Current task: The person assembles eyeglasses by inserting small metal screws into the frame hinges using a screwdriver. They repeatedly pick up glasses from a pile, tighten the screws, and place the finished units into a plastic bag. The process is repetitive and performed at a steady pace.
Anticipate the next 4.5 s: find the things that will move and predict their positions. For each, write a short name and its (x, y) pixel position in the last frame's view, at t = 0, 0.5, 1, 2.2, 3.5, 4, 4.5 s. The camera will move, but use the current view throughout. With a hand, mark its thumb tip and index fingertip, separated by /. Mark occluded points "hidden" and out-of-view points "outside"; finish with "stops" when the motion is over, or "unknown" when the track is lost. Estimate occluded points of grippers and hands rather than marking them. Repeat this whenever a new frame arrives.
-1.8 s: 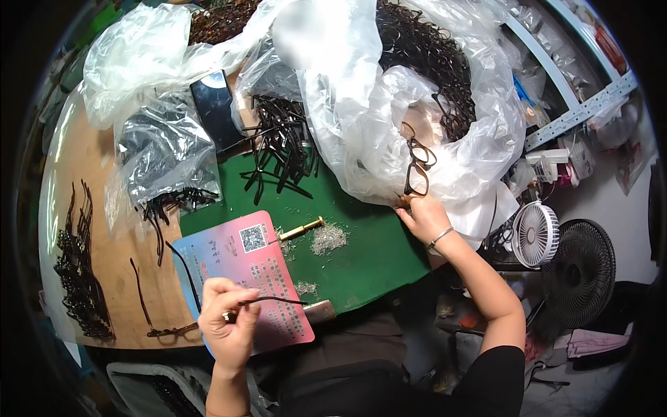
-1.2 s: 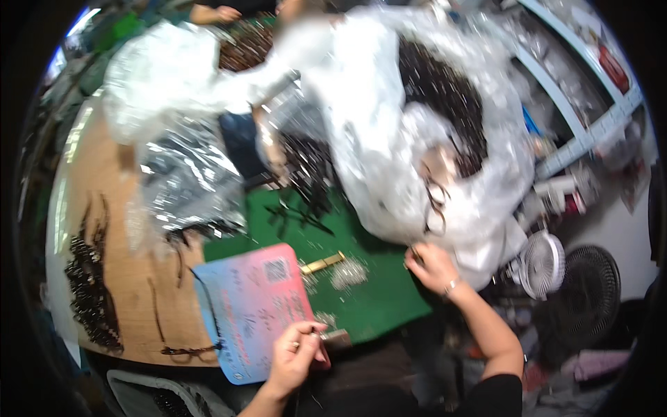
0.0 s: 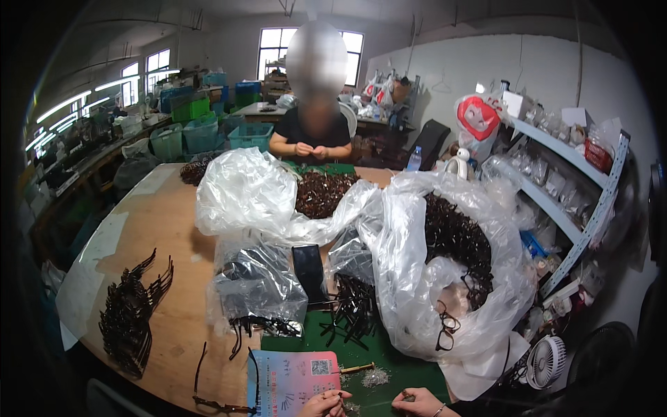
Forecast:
dark eyeglass temple arm: (340, 402) (341, 404) (340, 404) hidden (355, 414) outside outside
brass screwdriver with padded grip: hidden hidden hidden (405, 407) (378, 397) (371, 413) (387, 403)
left hand: (338, 394)/(350, 393) (338, 389)/(347, 389) (338, 390)/(347, 389) (357, 404)/(362, 399) (361, 414)/(365, 407) outside (336, 416)/(340, 405)

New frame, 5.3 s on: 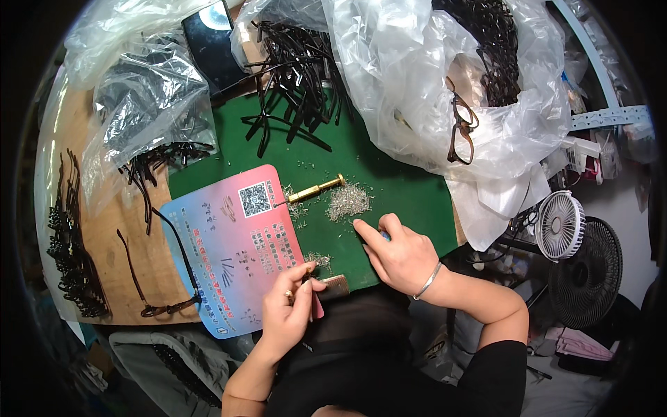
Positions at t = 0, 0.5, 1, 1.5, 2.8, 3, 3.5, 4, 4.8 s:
dark brown eyeglass front: (463, 130) (463, 130) (463, 130) (463, 130) (463, 130) (463, 130) (453, 120) (464, 128) (315, 297)
dark eyeglass temple arm: (312, 297) (308, 294) (306, 281) (307, 281) (280, 290) (275, 294) (261, 286) (275, 230) (226, 268)
dark eyeglass temple arm with white marking: hidden hidden hidden hidden hidden hidden hidden (293, 272) (275, 298)
brass screwdriver with padded grip: (382, 236) (379, 235) (332, 280) (333, 276) (370, 237) (407, 222) hidden hidden (339, 301)
left hand: (305, 284)/(309, 264) (301, 275)/(305, 257) (308, 274)/(304, 257) (305, 273)/(303, 255) (269, 250)/(284, 241) (260, 245)/(263, 227) (275, 278)/(271, 233) (287, 246)/(286, 245) (277, 259)/(277, 256)
right hand: (373, 249)/(360, 224) (373, 253)/(354, 227) (334, 295)/(314, 273) (328, 284)/(314, 272) (365, 249)/(359, 221) (397, 223)/(392, 208) (428, 139)/(437, 132) (444, 138)/(450, 131) (329, 318)/(331, 305)

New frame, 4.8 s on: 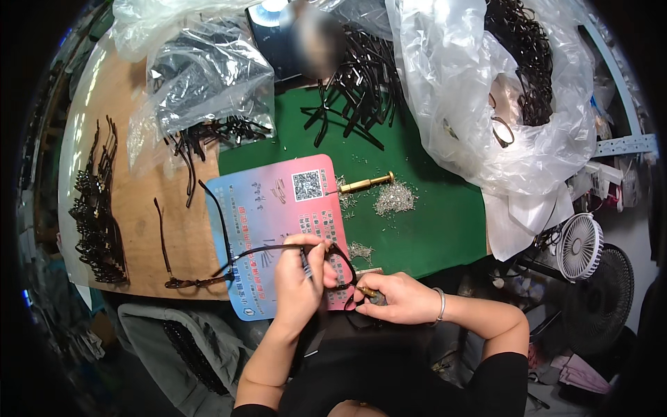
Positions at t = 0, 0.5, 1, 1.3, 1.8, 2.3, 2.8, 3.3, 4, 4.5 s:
dark brown eyeglass front: (351, 287) (356, 289) (350, 306) (343, 304) (343, 305) (342, 304) (343, 305) (344, 302) (331, 268) (333, 244)
dark eyeglass temple arm: (267, 249) (274, 268) (296, 287) (292, 289) (294, 297) (290, 280) (285, 275) (286, 269) (267, 253) (275, 214)
dark eyeglass temple arm with white marking: (312, 284) (336, 292) (345, 302) (338, 304) (341, 306) (340, 306) (337, 306) (339, 305) (309, 260) (266, 291)
brass screwdriver with padded grip: (371, 295) (373, 275) (404, 264) (396, 251) (391, 259) (387, 253) (375, 262) (370, 256) (393, 255) (394, 252)
left hand: (319, 246)/(319, 244) (324, 246)/(323, 241) (317, 258)/(327, 249) (324, 261)/(328, 252) (328, 261)/(330, 253) (330, 263)/(334, 250) (329, 260)/(334, 250) (331, 255)/(332, 250) (308, 228)/(311, 218) (292, 248)/(294, 231)
right hand: (360, 311)/(363, 298) (382, 280)/(370, 251) (397, 281)/(393, 248) (393, 269)/(378, 244) (391, 268)/(372, 247) (384, 267)/(363, 246) (367, 278)/(348, 260) (371, 270)/(350, 254) (381, 277)/(366, 249) (389, 269)/(374, 246)

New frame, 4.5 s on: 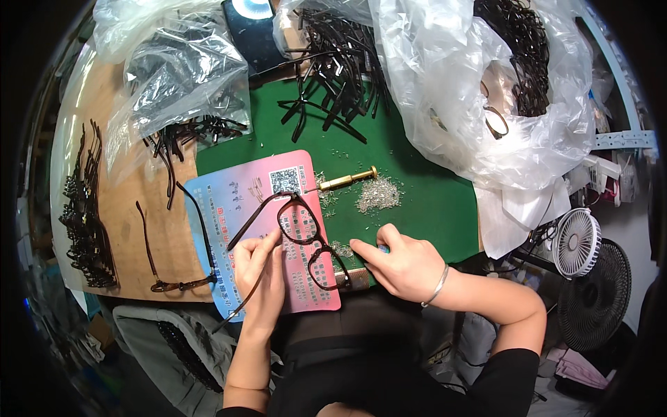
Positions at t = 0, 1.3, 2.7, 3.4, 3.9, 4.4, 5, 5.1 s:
dark brown eyeglass front: (316, 244) (296, 232) (303, 236) (224, 332) (173, 294) (193, 286) stops
dark eyeglass temple arm: (255, 214) (225, 196) (242, 191) (211, 280) (201, 224) stops
dark eyeglass temple arm with white marking: (250, 294) (307, 328) (298, 329) (204, 285) (149, 246) (150, 239) stops
brass screwdriver with padded grip: (380, 250) (390, 253) (348, 272) (372, 259) (376, 258) (373, 261) (444, 126) (441, 133)
dark eyeglass temple arm: hidden hidden hidden hidden hidden (189, 121) (340, 294) (341, 296)
large translucent bag of eyeglass fronts: (485, 83) (485, 83) (485, 83) (485, 83) (485, 83) (485, 83) (502, 36) (499, 41)
left hand: (275, 248)/(275, 231) (320, 287)/(322, 284) (323, 289)/(316, 290) (262, 330)/(234, 316) (222, 252)/(206, 236) (182, 134)/(184, 124) (341, 296)/(346, 287) (343, 295)/(349, 287)
right hand: (376, 268)/(359, 244) (381, 271)/(360, 253) (353, 292)/(326, 274) (370, 271)/(357, 249) (369, 269)/(361, 248) (369, 272)/(362, 247) (434, 130)/(442, 126) (431, 132)/(438, 129)

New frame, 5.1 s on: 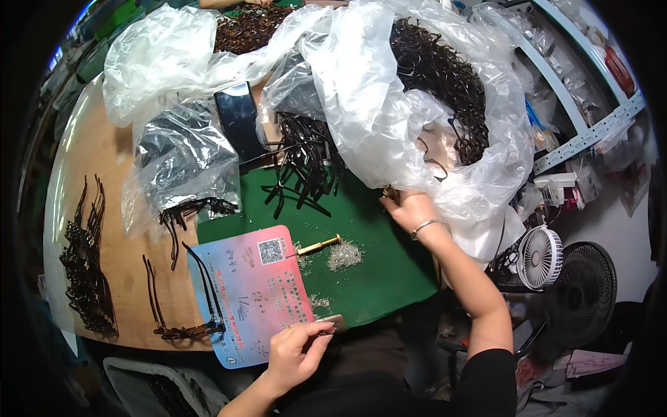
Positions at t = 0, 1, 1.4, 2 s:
brass screwdriver with padded grip: (392, 195) (361, 303) (354, 310) (369, 287)
dark eyeglass temple arm: (320, 334) (336, 330) (336, 336) (309, 332)
large translucent bag of eyeglass fronts: (425, 109) (422, 148) stops
left hand: (322, 334)/(325, 325) (335, 337)/(336, 321) (334, 338)/(340, 327) (303, 327)/(306, 313)
right hand: (383, 195)/(389, 191) (343, 320)/(346, 321) (340, 330)/(345, 326) (368, 300)/(364, 277)

